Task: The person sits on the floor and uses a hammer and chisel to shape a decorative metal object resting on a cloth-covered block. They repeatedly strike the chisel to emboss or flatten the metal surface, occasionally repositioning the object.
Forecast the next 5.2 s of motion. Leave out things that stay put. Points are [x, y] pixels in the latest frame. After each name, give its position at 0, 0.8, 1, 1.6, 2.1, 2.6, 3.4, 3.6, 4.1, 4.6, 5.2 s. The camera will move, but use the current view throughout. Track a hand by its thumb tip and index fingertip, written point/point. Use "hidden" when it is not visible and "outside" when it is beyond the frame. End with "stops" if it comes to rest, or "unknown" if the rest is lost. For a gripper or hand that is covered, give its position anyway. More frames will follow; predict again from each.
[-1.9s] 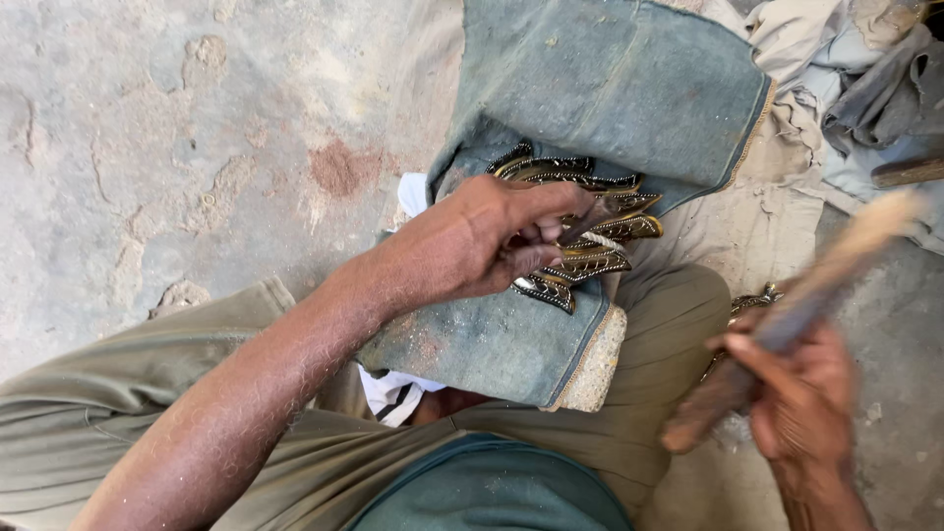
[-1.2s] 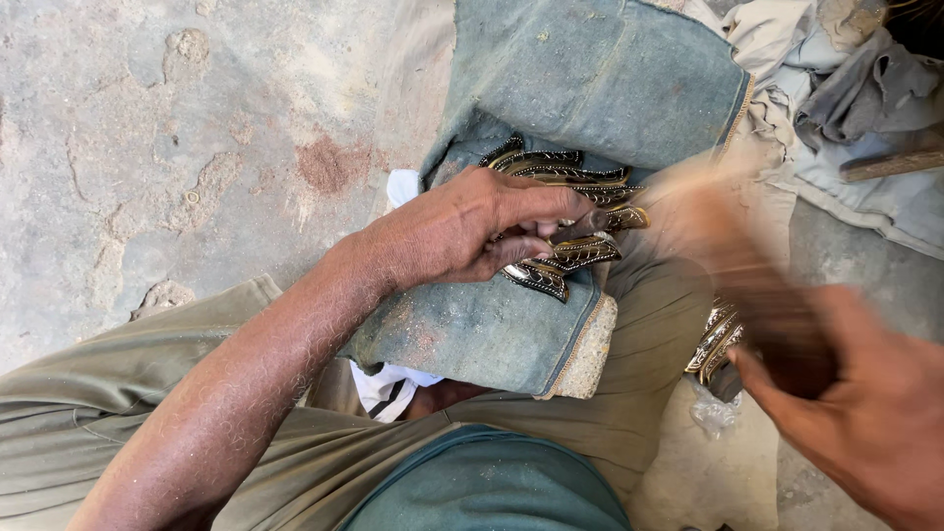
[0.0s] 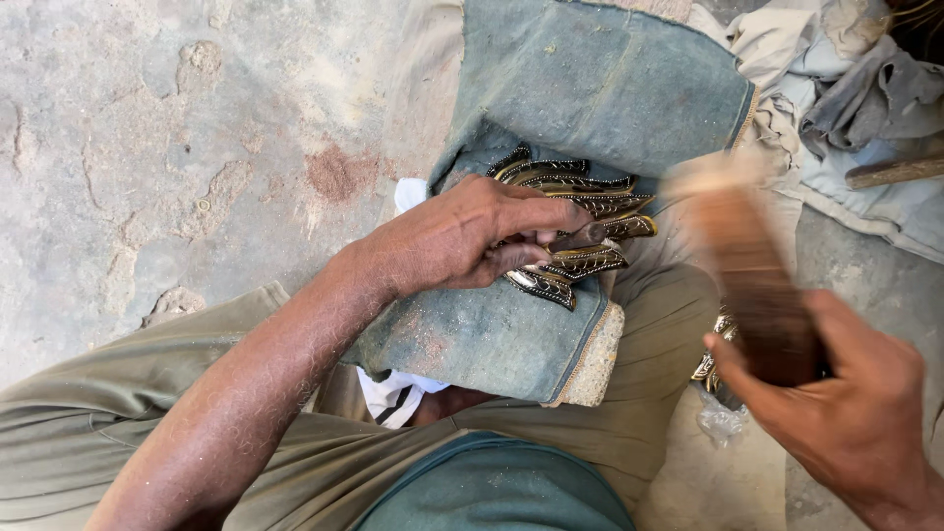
wooden mallet stick: [755, 288] [705, 288] [735, 278] [823, 243] [688, 277] [691, 252] [764, 258] [833, 286] [740, 254] [605, 238] [677, 258]
small steel chisel: [578, 237] [569, 227] [565, 230] [554, 221] [544, 219] [539, 210] [569, 205] [570, 217] [520, 184] [522, 202] [522, 198]
leaf-shaped brass ornament: [565, 224] [565, 224] [565, 224] [565, 224] [565, 224] [565, 224] [565, 224] [565, 224] [565, 224] [536, 210] [543, 202]
thin white cord: [597, 232] [597, 232] [597, 232] [597, 232] [597, 232] [597, 232] [597, 232] [597, 232] [597, 232] [572, 224] [565, 241]
left hand: [547, 259]/[593, 223] [540, 255]/[571, 218] [537, 255]/[574, 220] [524, 254]/[541, 218] [520, 248]/[535, 212] [518, 243]/[551, 190] [549, 245]/[561, 203] [549, 250]/[559, 218] [517, 210]/[518, 194] [467, 217]/[519, 189] [502, 214]/[516, 187]
right hand: [715, 351]/[755, 320] [719, 341]/[755, 302] [714, 342]/[752, 307] [712, 323]/[751, 295] [722, 324]/[759, 284] [695, 321]/[719, 291] [718, 340]/[744, 295] [724, 318]/[755, 298] [667, 287]/[688, 261] [568, 280]/[579, 249] [618, 272]/[634, 265]

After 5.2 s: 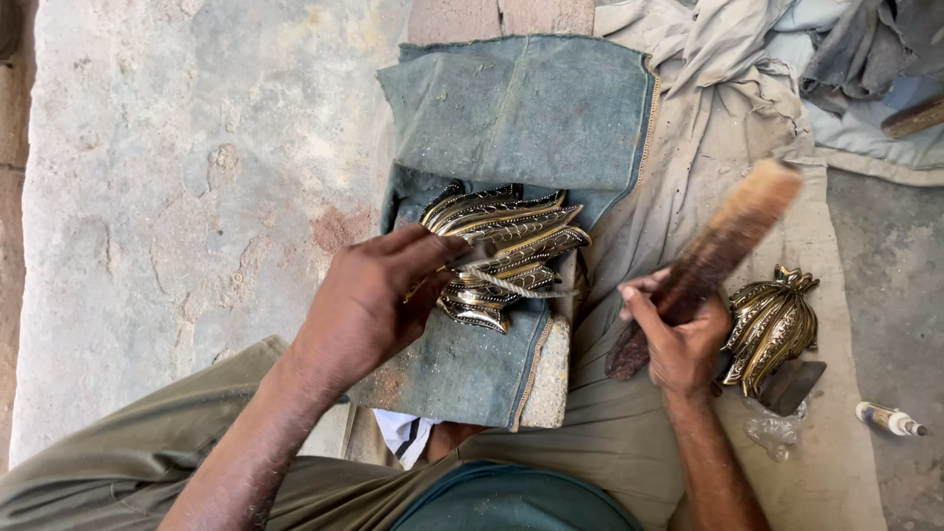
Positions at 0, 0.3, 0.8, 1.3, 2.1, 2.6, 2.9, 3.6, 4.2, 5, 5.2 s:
wooden mallet stick: [705, 268] [673, 261] [784, 254] [744, 220] [800, 206] [704, 257] [797, 212] [773, 209] [753, 213] [778, 227] [759, 207]
small steel chisel: [469, 255] [529, 195] [588, 197] [590, 199] [584, 202] [583, 208] [577, 204] [578, 202] [573, 208] [564, 207] [561, 208]
left hand: [450, 275]/[461, 247] [523, 220]/[525, 210] [561, 220]/[606, 173] [573, 232]/[593, 184] [575, 226]/[594, 184] [556, 223]/[591, 182] [561, 223]/[587, 182] [546, 228]/[582, 181] [555, 224]/[583, 181] [540, 233]/[572, 176] [539, 226]/[568, 190]
right hand: [638, 296]/[655, 284] [619, 319]/[638, 297] [688, 304]/[720, 270] [728, 290]/[739, 260] [732, 287]/[745, 251] [732, 308]/[733, 273] [725, 300]/[730, 264] [705, 296]/[720, 275] [700, 291]/[713, 266] [696, 273]/[715, 257] [695, 285]/[712, 258]

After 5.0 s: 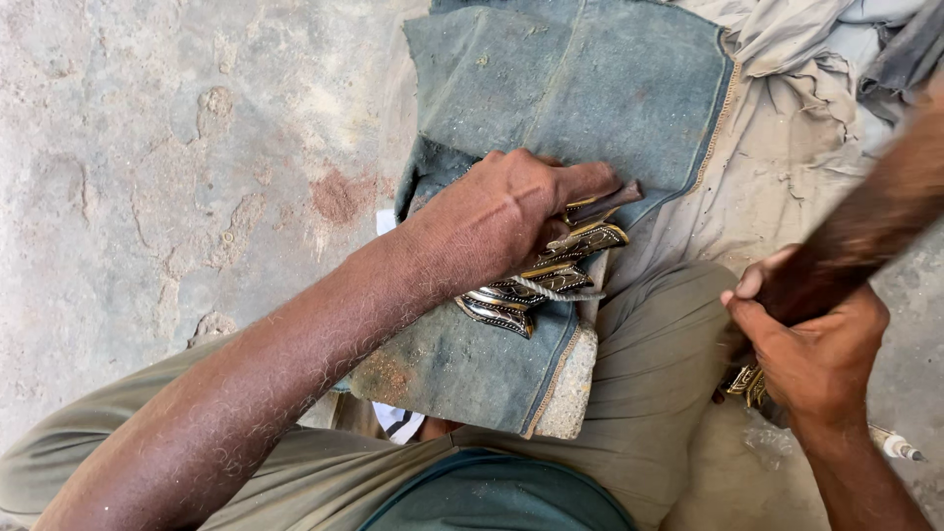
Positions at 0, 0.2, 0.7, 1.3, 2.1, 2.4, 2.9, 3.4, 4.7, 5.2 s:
wooden mallet stick: [848, 243] [828, 218] [795, 230] [844, 219] [849, 239] [740, 238] [854, 226] [809, 223] [779, 197] [739, 204]
small steel chisel: [605, 204] [601, 203] [604, 202] [597, 207] [590, 207] [589, 209] [584, 207] [584, 213] [541, 204] [431, 193]
left hand: [575, 230]/[618, 168] [574, 223]/[611, 183] [573, 226]/[604, 186] [559, 214]/[616, 177] [563, 233]/[598, 192] [547, 231]/[595, 186] [550, 232]/[599, 184] [543, 236]/[601, 192] [516, 233]/[556, 193] [423, 239]/[441, 200]
right hand: [743, 284]/[767, 269] [740, 298]/[763, 270] [745, 302]/[756, 271] [742, 291]/[763, 277] [744, 285]/[765, 271] [760, 295]/[777, 286] [740, 280]/[760, 272] [758, 282]/[782, 267] [750, 274]/[774, 264] [685, 257]/[703, 236]

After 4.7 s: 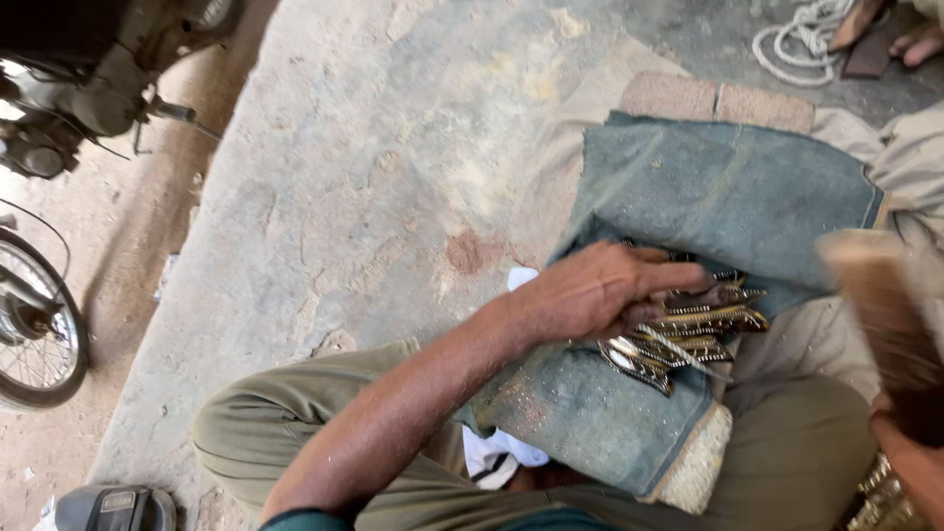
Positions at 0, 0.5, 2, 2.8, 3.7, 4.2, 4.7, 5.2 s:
wooden mallet stick: [892, 347] [846, 344] [881, 351] [867, 367] outside outside [889, 369] [873, 371]
small steel chisel: [690, 289] [595, 260] hidden [661, 237] [707, 295] [700, 293] [693, 294] [686, 292]
left hand: [660, 308]/[707, 283] [576, 294]/[601, 267] [586, 326]/[592, 296] [657, 281]/[667, 245] [678, 311]/[723, 280] [671, 313]/[719, 271] [672, 314]/[707, 275] [666, 311]/[699, 277]
right hand: [853, 415]/[883, 411] [781, 383]/[802, 367] [788, 368]/[801, 353] [807, 398]/[832, 387] [882, 447]/[924, 420] [918, 486]/[939, 504] [929, 437]/outside [904, 440]/outside

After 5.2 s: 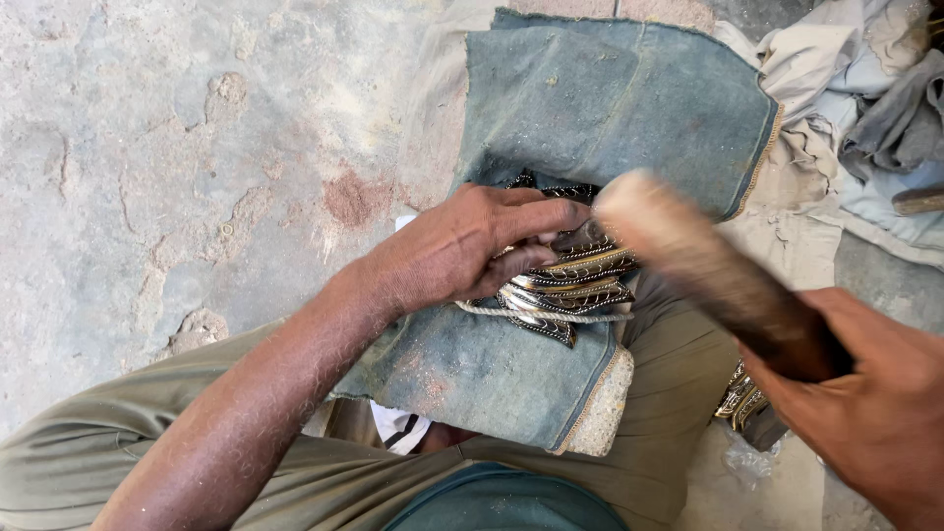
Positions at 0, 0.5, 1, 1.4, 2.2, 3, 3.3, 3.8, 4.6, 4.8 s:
wooden mallet stick: [730, 288] [790, 253] [818, 236] [778, 239] [735, 241] [725, 244] [715, 229] [819, 157] [709, 322] [690, 323]
small steel chisel: [578, 236] [576, 231] [577, 225] [571, 226] [552, 223] [544, 215] [546, 212] [534, 210] [434, 194] [481, 175]
left hand: [560, 258]/[591, 218] [556, 254]/[584, 209] [553, 254]/[579, 216] [549, 254]/[574, 216] [539, 249]/[566, 193] [530, 248]/[554, 193] [532, 244]/[556, 190] [523, 245]/[543, 185] [457, 233]/[441, 189] [499, 216]/[493, 172]
right hand: [753, 345]/[791, 330] [742, 329]/[776, 310] [743, 328]/[777, 299] [751, 328]/[791, 307] [747, 317]/[784, 290] [753, 313]/[782, 284] [755, 303]/[790, 276] [757, 268]/[804, 243] [665, 335]/[678, 325] [656, 334]/[667, 325]

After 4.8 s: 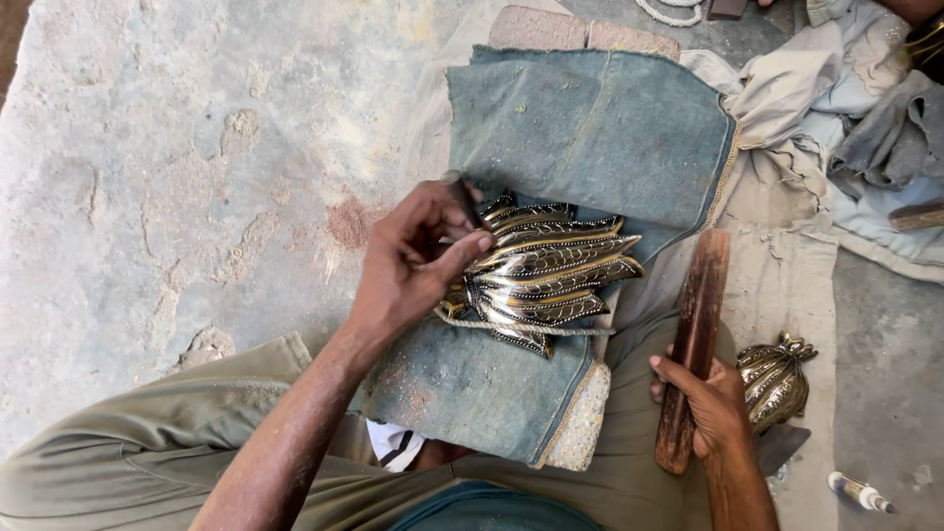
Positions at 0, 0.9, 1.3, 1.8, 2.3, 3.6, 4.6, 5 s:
wooden mallet stick: [692, 351] [819, 281] [776, 232] [828, 209] [778, 213] [718, 218] [796, 177] [802, 177]
small steel chisel: [466, 207] [608, 214] [603, 206] [598, 199] [597, 197] [575, 195] [566, 194] [554, 196]
left hand: [483, 244]/[477, 204] [569, 232]/[619, 194] [566, 225]/[615, 188] [557, 219]/[609, 173] [555, 219]/[605, 176] [532, 222]/[581, 176] [529, 225]/[558, 183] [520, 222]/[552, 181]
right hand: [657, 363]/[669, 354] [735, 324]/[756, 300] [747, 310]/[761, 275] [760, 306]/[778, 273] [749, 296]/[767, 267] [744, 284]/[747, 248] [742, 272]/[750, 236] [738, 261]/[749, 217]

